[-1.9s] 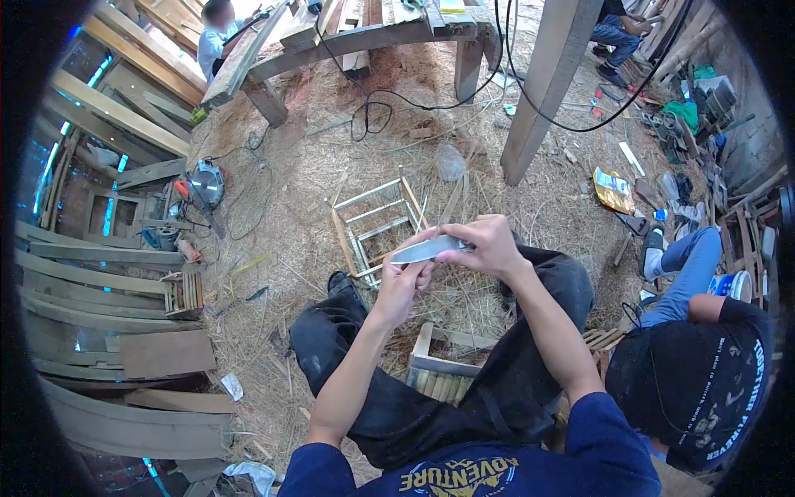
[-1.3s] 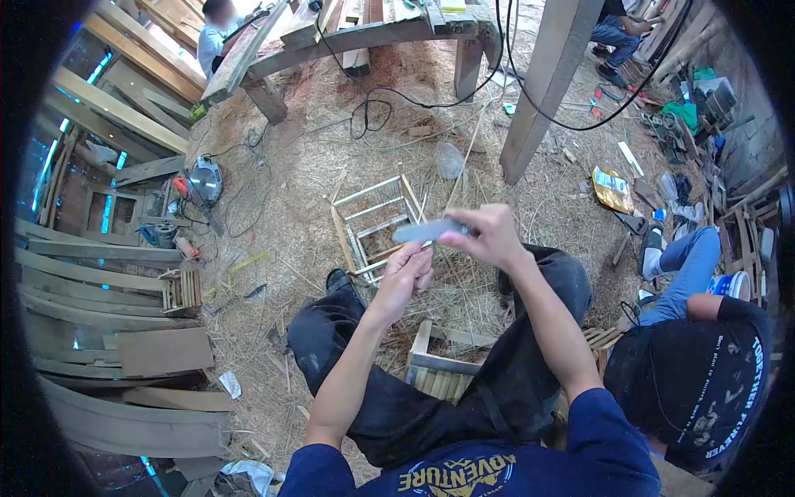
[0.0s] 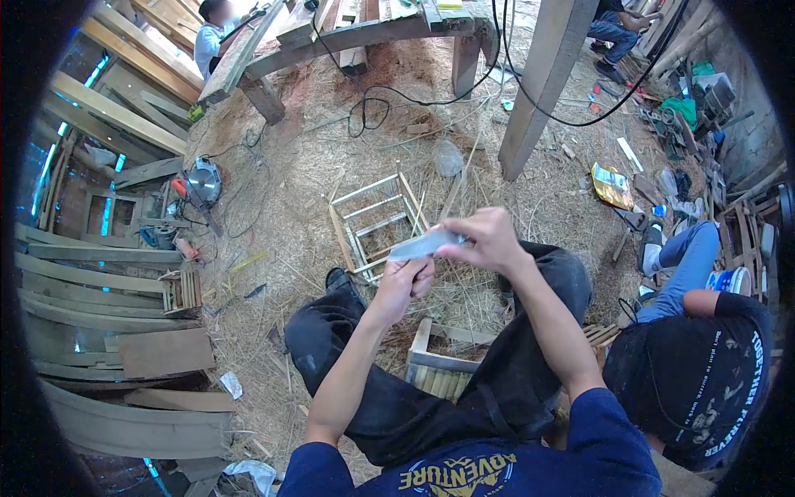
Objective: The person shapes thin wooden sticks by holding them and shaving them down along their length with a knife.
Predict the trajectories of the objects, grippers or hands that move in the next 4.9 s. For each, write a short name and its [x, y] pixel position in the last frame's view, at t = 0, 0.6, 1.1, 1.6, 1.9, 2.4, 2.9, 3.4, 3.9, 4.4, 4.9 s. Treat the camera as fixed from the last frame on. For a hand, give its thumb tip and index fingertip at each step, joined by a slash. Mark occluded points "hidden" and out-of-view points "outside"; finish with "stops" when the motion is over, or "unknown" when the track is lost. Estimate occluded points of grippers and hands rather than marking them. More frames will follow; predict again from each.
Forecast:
knife with steel blade: [436, 241] [431, 245] [438, 236] [449, 219] [450, 209] [432, 242] [439, 194] [443, 202] [424, 239] [431, 234] [427, 251]
thin wooden stick: [453, 194] [447, 183] [446, 181] [429, 182] [437, 174] [457, 194] [457, 183] [453, 178] [449, 189] [451, 185] [457, 186]
left hand: [426, 252]/[436, 232] [417, 253]/[431, 230] [413, 253]/[424, 228] [406, 253]/[415, 227] [410, 258]/[424, 235] [420, 261]/[427, 239] [423, 253]/[431, 231] [428, 235]/[436, 226] [424, 245]/[429, 224] stops
right hand: [439, 255]/[443, 225] [434, 261]/[439, 227] [442, 249]/[451, 219] [447, 233]/[459, 207] [447, 222]/[460, 199] [436, 245]/[445, 220] [448, 204]/[441, 212] [448, 212]/[440, 210] [426, 253]/[434, 229] [430, 248]/[439, 225] [429, 261]/[439, 239]

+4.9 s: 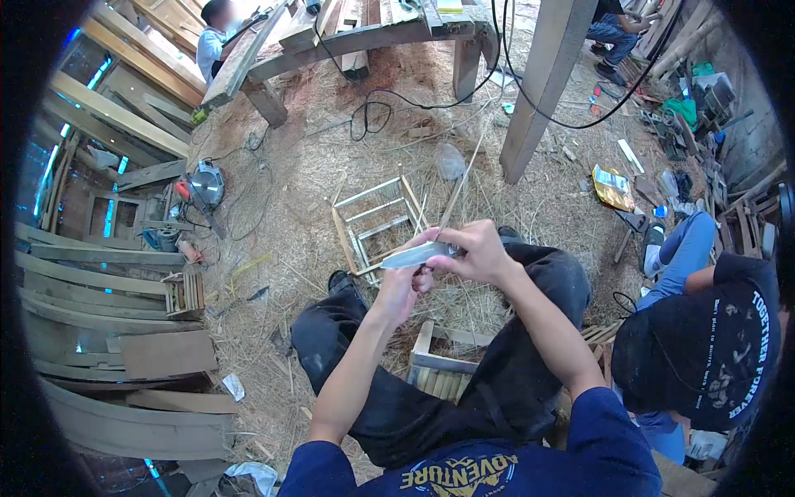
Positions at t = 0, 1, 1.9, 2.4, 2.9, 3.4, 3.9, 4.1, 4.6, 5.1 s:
knife with steel blade: [429, 252] [435, 232] [434, 229] [442, 231] [435, 248] [441, 236] [443, 228] [440, 233] [458, 214] [446, 207]
thin wooden stick: [458, 189] [447, 185] [445, 181] [452, 189] [457, 190] [450, 187] [445, 199] [451, 192] [448, 189] [462, 183]
left hand: [426, 248]/[432, 229] [420, 253]/[429, 232] [418, 244]/[420, 244] [426, 253]/[435, 233] [427, 254]/[432, 230] [423, 248]/[432, 225] [419, 254]/[428, 236] [425, 258]/[433, 235] [432, 259]/[443, 241] [442, 255]/[451, 242]
right hand: [430, 263]/[440, 241] [434, 247]/[448, 227] [430, 242]/[439, 220] [443, 240]/[448, 222] [434, 260]/[442, 236] [441, 251]/[456, 229] [442, 240]/[461, 224] [441, 246]/[458, 228] [454, 227]/[473, 210] [448, 218]/[446, 211]

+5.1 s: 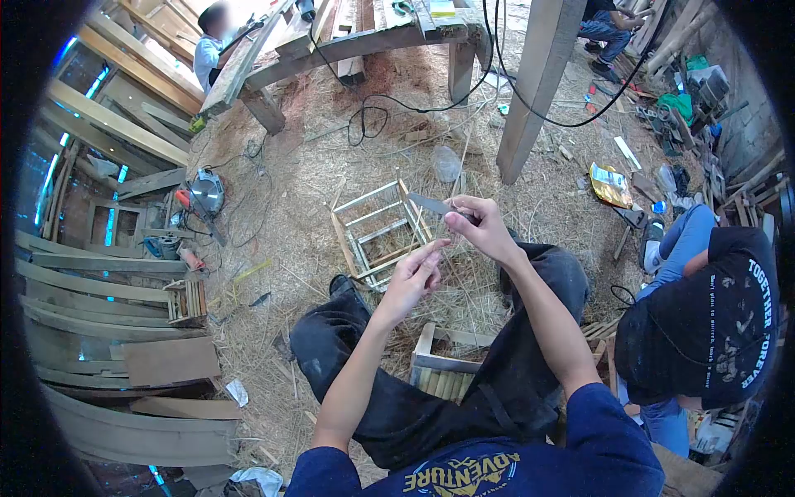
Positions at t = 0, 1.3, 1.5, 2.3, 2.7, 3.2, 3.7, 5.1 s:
knife with steel blade: [442, 207] [428, 237] [427, 244] [440, 243] [458, 209] [423, 244] [431, 240] [455, 194]
thin wooden stick: [457, 184] [449, 194] [449, 200] [447, 200] [429, 229] [427, 213] [439, 210] [435, 216]
left hand: [439, 254]/[449, 242] [427, 244]/[431, 224] [424, 247]/[429, 225] [425, 253]/[433, 230] [417, 264]/[424, 243] [415, 248]/[426, 231] [421, 253]/[429, 234] [418, 251]/[430, 244]
right hand: [444, 219]/[443, 211] [429, 250]/[428, 227] [428, 257]/[425, 232] [447, 252]/[455, 222] [458, 221]/[470, 199] [430, 247]/[437, 221] [437, 236]/[449, 217] [453, 208]/[471, 196]

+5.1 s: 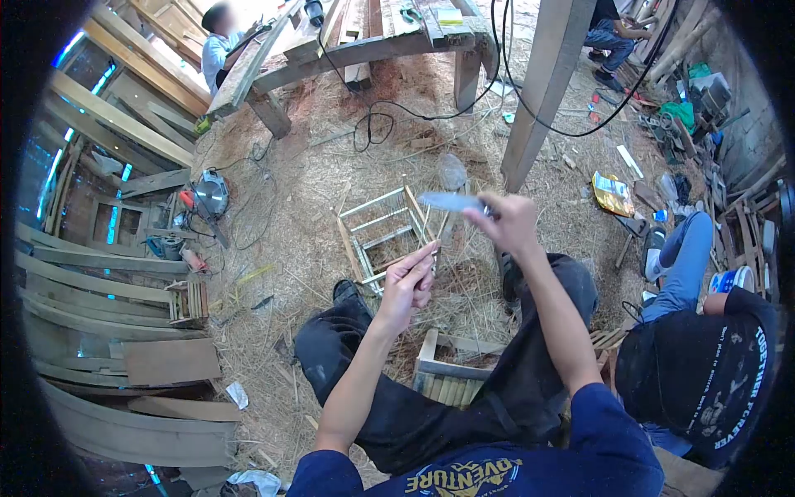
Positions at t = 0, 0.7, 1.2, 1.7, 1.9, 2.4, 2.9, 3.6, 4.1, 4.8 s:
knife with steel blade: [463, 203] [453, 222] [442, 233] [453, 220] [452, 220] [458, 212] [443, 225] [438, 257] [465, 217] [433, 254]
thin wooden stick: [443, 224] [458, 209] [459, 207] [462, 207] [461, 204] [466, 197] [457, 196] [467, 209] [460, 194] [455, 194]
left hand: [427, 258]/[438, 251] [439, 259]/[445, 242] [435, 257]/[442, 246] [434, 258]/[441, 247] [433, 257]/[440, 246] [433, 257]/[441, 253] [434, 251]/[440, 242] [431, 253]/[442, 239] [434, 262]/[442, 244] [425, 255]/[433, 236]
right hand: [462, 216]/[479, 204] [459, 221]/[450, 228] [448, 236]/[443, 241] [459, 218]/[452, 223] [457, 219]/[451, 222] [462, 213]/[456, 214] [446, 229]/[444, 225] [441, 269]/[452, 238] [461, 232]/[476, 214] [437, 267]/[442, 243]

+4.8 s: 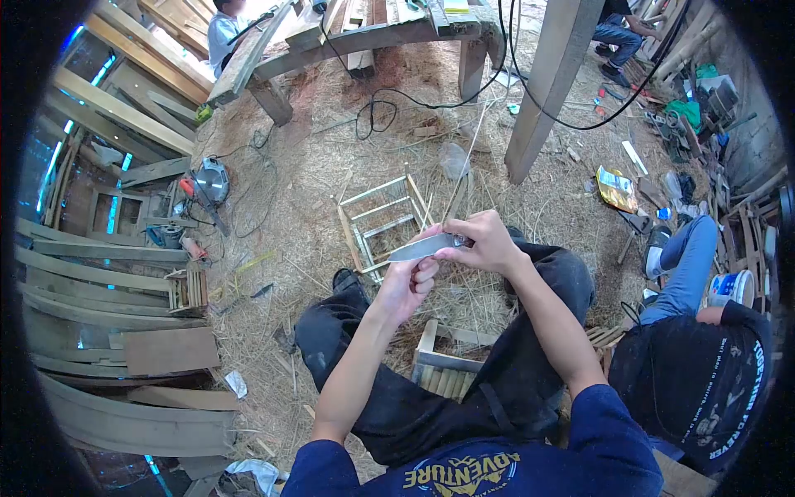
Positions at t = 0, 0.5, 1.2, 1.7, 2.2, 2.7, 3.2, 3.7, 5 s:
knife with steel blade: [435, 245] [439, 243] [442, 247] [462, 218] [434, 245] [436, 242] [432, 242] [438, 233] [450, 229]
right hand: [438, 259]/[444, 234] [444, 254]/[452, 232] [447, 261]/[454, 234] [462, 229]/[476, 211] [436, 259]/[442, 233] [439, 255]/[451, 232] [437, 253]/[447, 228] [439, 249]/[452, 224] [450, 244]/[463, 220]

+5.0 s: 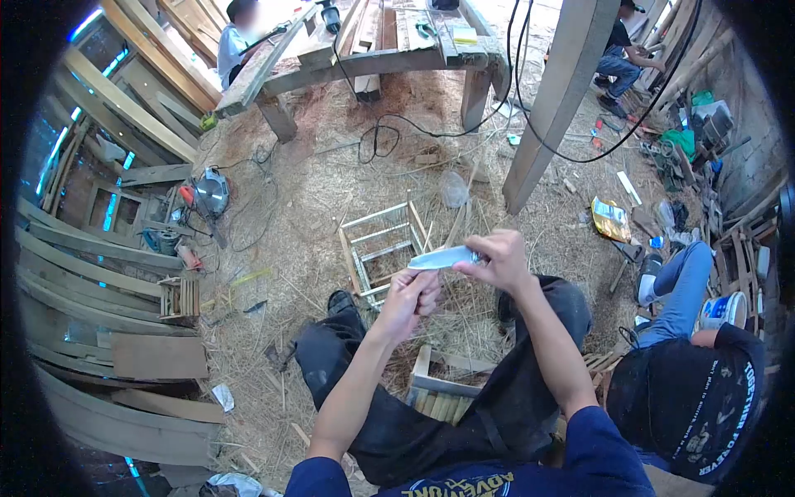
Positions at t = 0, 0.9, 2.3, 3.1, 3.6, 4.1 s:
knife with steel blade: [453, 257] [461, 243] [454, 248] [447, 267] [447, 262] [455, 252]
thin wooden stick: [458, 215] [470, 200] [475, 208] [469, 222] [470, 219] [462, 209]
left hand: [433, 270]/[440, 249] [439, 276]/[446, 253] [439, 266]/[448, 262] [438, 276]/[448, 265] [440, 275]/[448, 256] [431, 271]/[441, 253]
right hand: [454, 272]/[467, 249] [459, 255]/[475, 240] [457, 259]/[453, 237] [452, 280]/[461, 258] [451, 272]/[461, 249] [456, 266]/[464, 245]

